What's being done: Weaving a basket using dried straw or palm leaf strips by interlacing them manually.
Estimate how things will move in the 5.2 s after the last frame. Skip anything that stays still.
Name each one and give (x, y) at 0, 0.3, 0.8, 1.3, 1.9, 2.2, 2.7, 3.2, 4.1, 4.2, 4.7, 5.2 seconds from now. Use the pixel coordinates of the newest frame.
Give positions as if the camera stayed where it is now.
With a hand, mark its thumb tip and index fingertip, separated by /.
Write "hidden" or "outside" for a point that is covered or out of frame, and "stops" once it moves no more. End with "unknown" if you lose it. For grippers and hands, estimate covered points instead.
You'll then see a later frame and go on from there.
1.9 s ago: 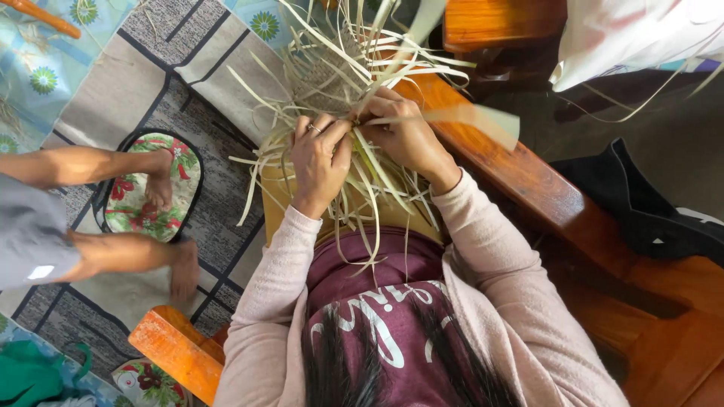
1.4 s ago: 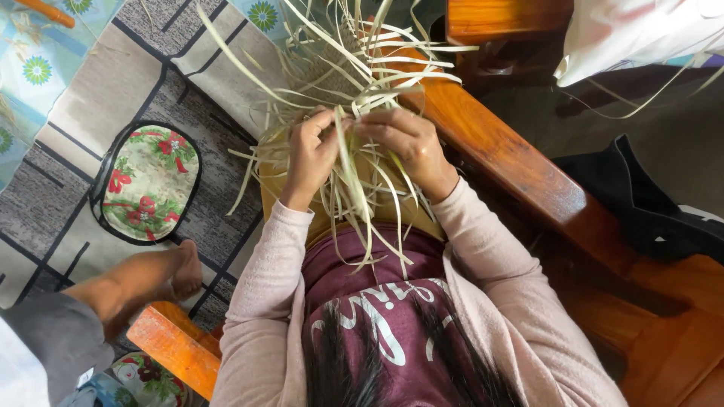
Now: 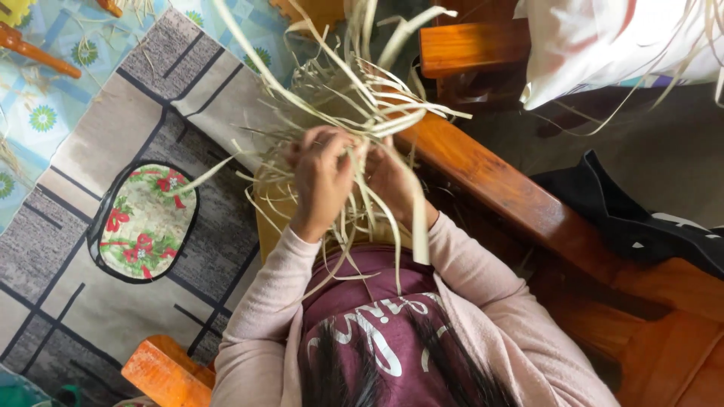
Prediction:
partly woven palm leaf basket: (345, 113) (425, 83) (418, 65) (421, 63) (394, 67) (396, 63) (398, 65) (395, 62) (387, 68) (386, 70) (381, 66) (388, 77)
left hand: (355, 146)/(354, 145) (437, 151)/(439, 148) (443, 98)/(453, 91) (443, 89)/(424, 77) (421, 138)/(426, 117) (405, 101)/(400, 100) (401, 96)/(408, 103) (399, 112)/(400, 117) (397, 119)/(391, 119) (394, 117)/(387, 125) (386, 120)/(389, 118) (388, 128)/(390, 127)
right hand: (384, 132)/(358, 147) (457, 121)/(430, 125) (460, 108)/(462, 98) (435, 101)/(442, 97) (409, 98)/(416, 100) (416, 106)/(422, 91) (424, 108)/(427, 99) (413, 108)/(419, 94) (408, 107)/(415, 86) (409, 110)/(413, 79) (400, 130)/(400, 127) (413, 109)/(406, 106)

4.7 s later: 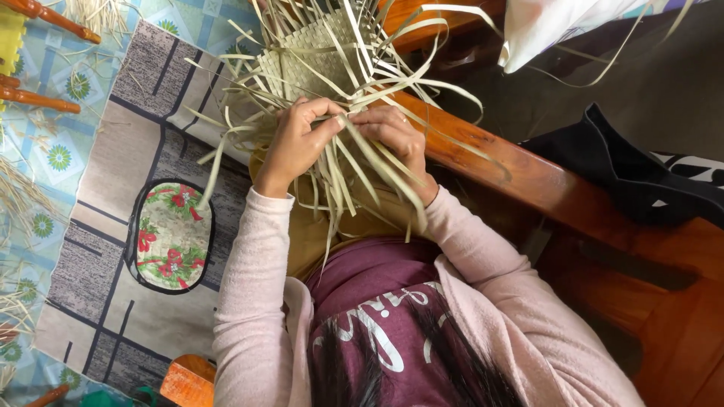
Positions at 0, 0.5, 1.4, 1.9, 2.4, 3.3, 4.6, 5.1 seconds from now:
partly woven palm leaf basket: (320, 70) (332, 79) (317, 79) (312, 85) (294, 92) (303, 86) (295, 92) (279, 93)
left hand: (344, 124)/(346, 121) (348, 131)/(350, 130) (364, 129)/(358, 122) (353, 137)/(347, 137) (196, 126)/(255, 114) (318, 130)/(327, 134) (331, 138)/(327, 140) (324, 130)/(317, 125)
right hand: (350, 141)/(353, 136) (364, 112)/(357, 108) (351, 166)/(347, 161) (333, 147)/(336, 103) (334, 124)/(332, 123) (319, 139)/(320, 118) (322, 130)/(328, 126) (328, 140)/(324, 144)

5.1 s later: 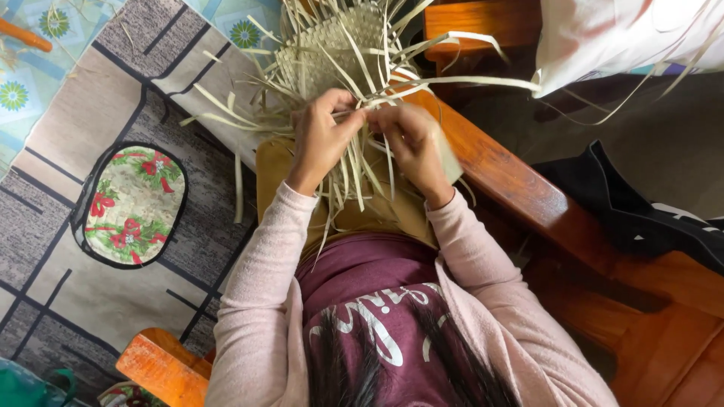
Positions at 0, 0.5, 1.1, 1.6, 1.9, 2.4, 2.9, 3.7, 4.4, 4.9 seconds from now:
partly woven palm leaf basket: (336, 66) (348, 66) (368, 68) (359, 76) (352, 74) (345, 77) (360, 87) (345, 90) (354, 91) (354, 85)
left hand: (367, 113)/(359, 107) (381, 107)/(369, 87) (396, 91)/(404, 85) (348, 83)/(350, 85) (303, 105)/(351, 117) (376, 110)/(369, 116) (396, 135)/(393, 134) (380, 125)/(379, 129) (391, 135)/(375, 136) (386, 130)/(376, 133)
right hand: (377, 121)/(372, 124) (380, 117)/(384, 112) (352, 93)/(357, 28) (384, 104)/(398, 100) (379, 109)/(395, 109) (389, 111)/(399, 83) (371, 115)/(379, 117) (389, 142)/(379, 138) (380, 127)/(376, 124) (382, 123)/(378, 97)

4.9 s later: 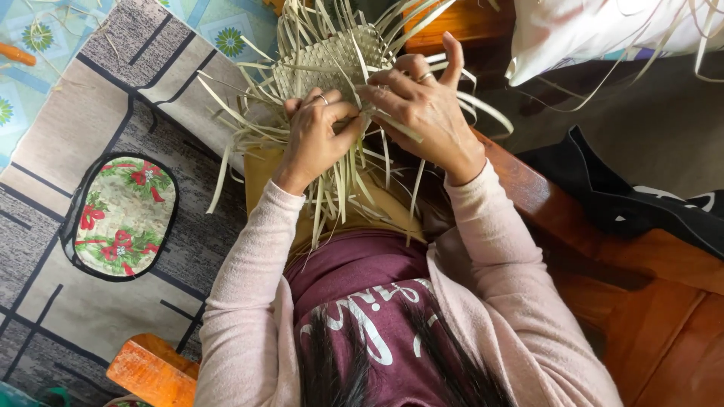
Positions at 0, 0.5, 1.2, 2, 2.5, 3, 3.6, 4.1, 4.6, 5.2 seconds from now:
partly woven palm leaf basket: (333, 77) (329, 69) (329, 68) (330, 66) (325, 68) (318, 65) (320, 73) (313, 75) (312, 79) (319, 84)
left hand: (367, 120)/(357, 125) (356, 104)/(358, 108) (360, 106)/(354, 117) (350, 102)/(349, 106) (348, 100)/(346, 108) (346, 94)/(337, 89) (352, 108)/(362, 95) (336, 98)/(340, 99) (333, 102)/(345, 104) (353, 115)/(351, 119)
right hand: (362, 113)/(355, 86) (365, 100)/(367, 98) (370, 67)/(380, 83) (369, 75)/(361, 81) (344, 117)/(349, 116) (357, 134)/(351, 134) (325, 153)/(301, 144) (394, 115)/(380, 109) (342, 125)/(338, 119) (353, 31)/(346, 38)

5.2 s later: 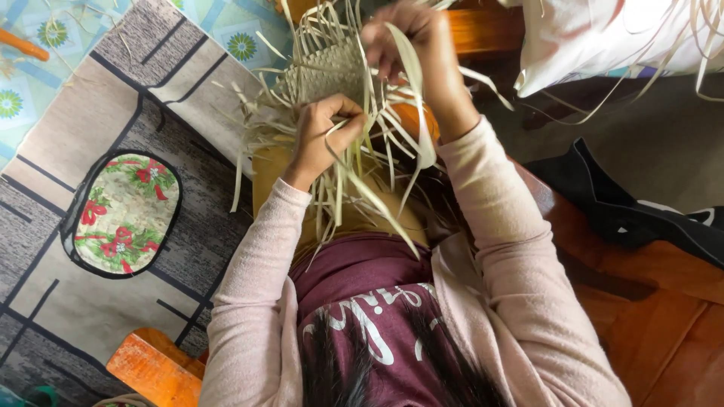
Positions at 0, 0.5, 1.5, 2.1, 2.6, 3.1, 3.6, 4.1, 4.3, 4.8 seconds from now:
partly woven palm leaf basket: (337, 85) (330, 85) (312, 88) (320, 68) (409, 21) (449, 56) (433, 46) (453, 31) (462, 30) (468, 25)
left hand: (367, 117)/(364, 120) (331, 89)/(350, 105) (317, 145)/(262, 138) (317, 139)/(248, 108) (363, 60)/(322, 17) (405, 99)/(376, 84) (360, 43)/(379, 28) (409, 61)/(410, 65) (415, 62)/(416, 66) (432, 72)/(430, 72)
right hand: (373, 35)/(367, 41) (355, 139)/(377, 117) (346, 151)/(406, 56) (368, 123)/(373, 62) (448, 83)/(471, 26) (442, 116)/(463, 103) (433, 116)/(456, 104) (429, 141)/(511, 54) (482, 79)/(506, 32) (445, 71)/(457, 73)

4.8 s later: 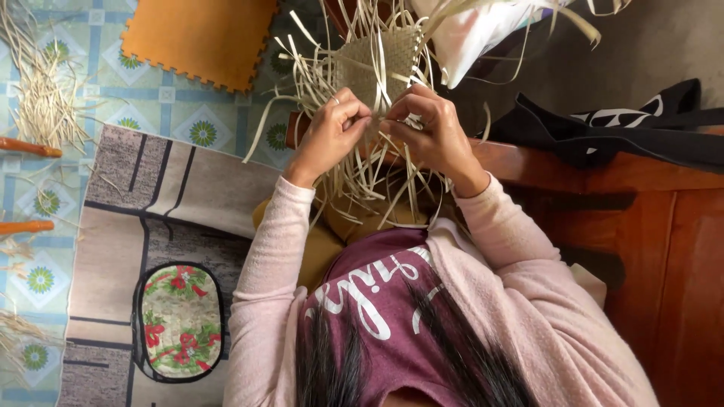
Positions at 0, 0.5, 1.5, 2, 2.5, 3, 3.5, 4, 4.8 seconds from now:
partly woven palm leaf basket: (379, 81) (386, 81) (373, 81) (362, 79) (359, 75) (368, 69) stops
left hand: (370, 121)/(369, 123) (364, 110)/(367, 116) (361, 113)/(353, 123) (360, 108)/(352, 115) (337, 106)/(338, 102) (340, 99)/(336, 94) (334, 96)/(328, 93) (337, 99)/(331, 98) (343, 95)/(336, 97)
right hand: (379, 127)/(389, 124) (390, 156)/(389, 151) (382, 94)/(377, 82) (368, 90)/(362, 93) (378, 94)/(381, 81) (377, 90)/(377, 87) (372, 82)/(338, 55) (375, 85)/(347, 58) (374, 90)/(362, 66)

